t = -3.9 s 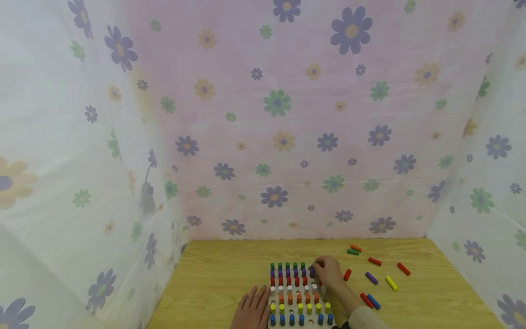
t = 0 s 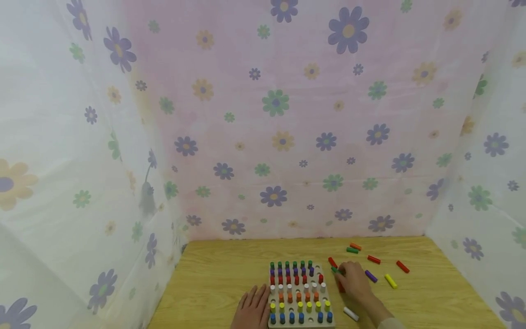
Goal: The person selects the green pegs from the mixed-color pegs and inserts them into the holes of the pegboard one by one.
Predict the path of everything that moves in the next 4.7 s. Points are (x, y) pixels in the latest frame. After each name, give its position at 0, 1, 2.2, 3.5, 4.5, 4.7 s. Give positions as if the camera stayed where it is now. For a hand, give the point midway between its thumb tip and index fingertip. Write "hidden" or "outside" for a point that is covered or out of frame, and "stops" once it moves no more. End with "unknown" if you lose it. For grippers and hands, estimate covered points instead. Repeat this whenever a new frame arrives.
green wooden peg: (336, 271) (336, 268) (324, 262) (320, 263) stops
right hand: (330, 274) (330, 270) (314, 265) (311, 265) (316, 265) (322, 264)

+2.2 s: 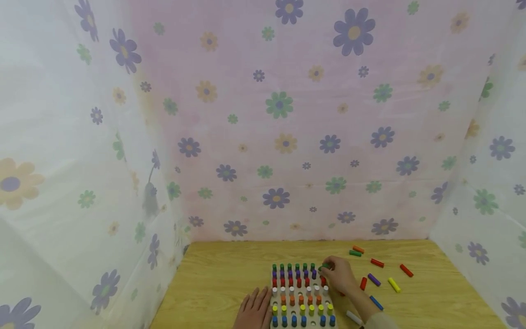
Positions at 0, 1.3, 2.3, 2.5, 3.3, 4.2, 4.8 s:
right hand: (316, 267) (313, 268) (319, 268) (324, 266) (348, 258) (349, 253) (344, 257)

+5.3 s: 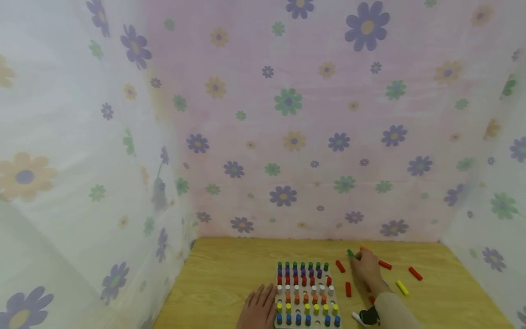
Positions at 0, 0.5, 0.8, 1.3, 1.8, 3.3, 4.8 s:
green wooden peg: (352, 255) (349, 255) (349, 259) (347, 265) (343, 268) (331, 274) (330, 274)
right hand: (348, 260) (345, 261) (345, 264) (344, 268) (340, 270) (327, 275) (322, 272)

